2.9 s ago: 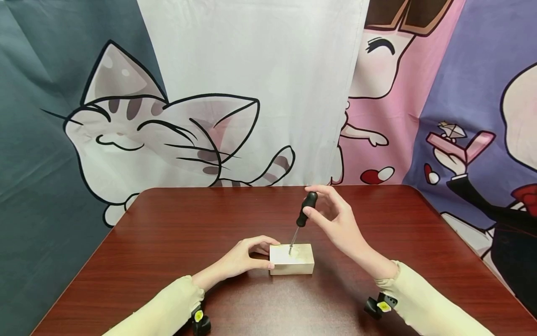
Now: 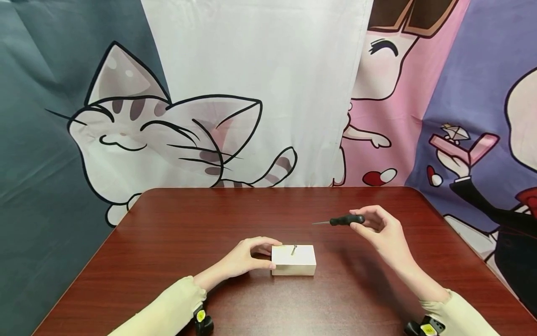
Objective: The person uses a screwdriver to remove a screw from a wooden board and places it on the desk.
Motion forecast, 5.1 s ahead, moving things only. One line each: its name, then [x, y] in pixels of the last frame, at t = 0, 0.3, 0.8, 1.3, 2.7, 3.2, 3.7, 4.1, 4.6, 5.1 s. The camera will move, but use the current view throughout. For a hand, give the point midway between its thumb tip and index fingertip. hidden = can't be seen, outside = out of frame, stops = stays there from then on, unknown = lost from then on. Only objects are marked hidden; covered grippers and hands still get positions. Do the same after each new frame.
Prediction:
black-handled screwdriver: [338, 221] [350, 226] [357, 235] [359, 246] [357, 259] stops
small metal screw: [294, 250] [294, 250] [294, 250] [294, 250] [296, 250] [295, 250] [294, 249] [291, 246] [274, 242] [260, 245]
left hand: [278, 257] [278, 257] [278, 257] [279, 255] [296, 254] [296, 253] [296, 251] [292, 249] [274, 245] [259, 252]
right hand: [353, 219] [366, 226] [373, 237] [372, 250] [365, 272] [365, 272] [365, 275] stops

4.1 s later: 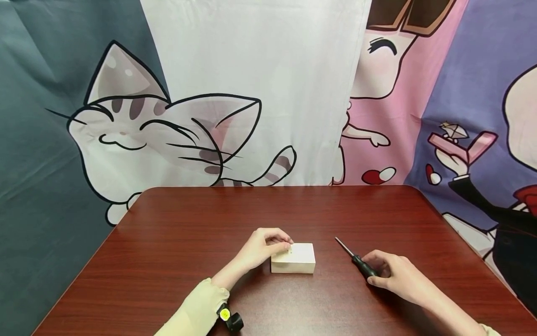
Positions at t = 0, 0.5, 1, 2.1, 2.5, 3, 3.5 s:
small metal screw: [290, 245] [273, 240] [260, 244] [229, 245] [220, 249] stops
left hand: [291, 247] [273, 244] [259, 250] [226, 249] [219, 253] [216, 255] [216, 257]

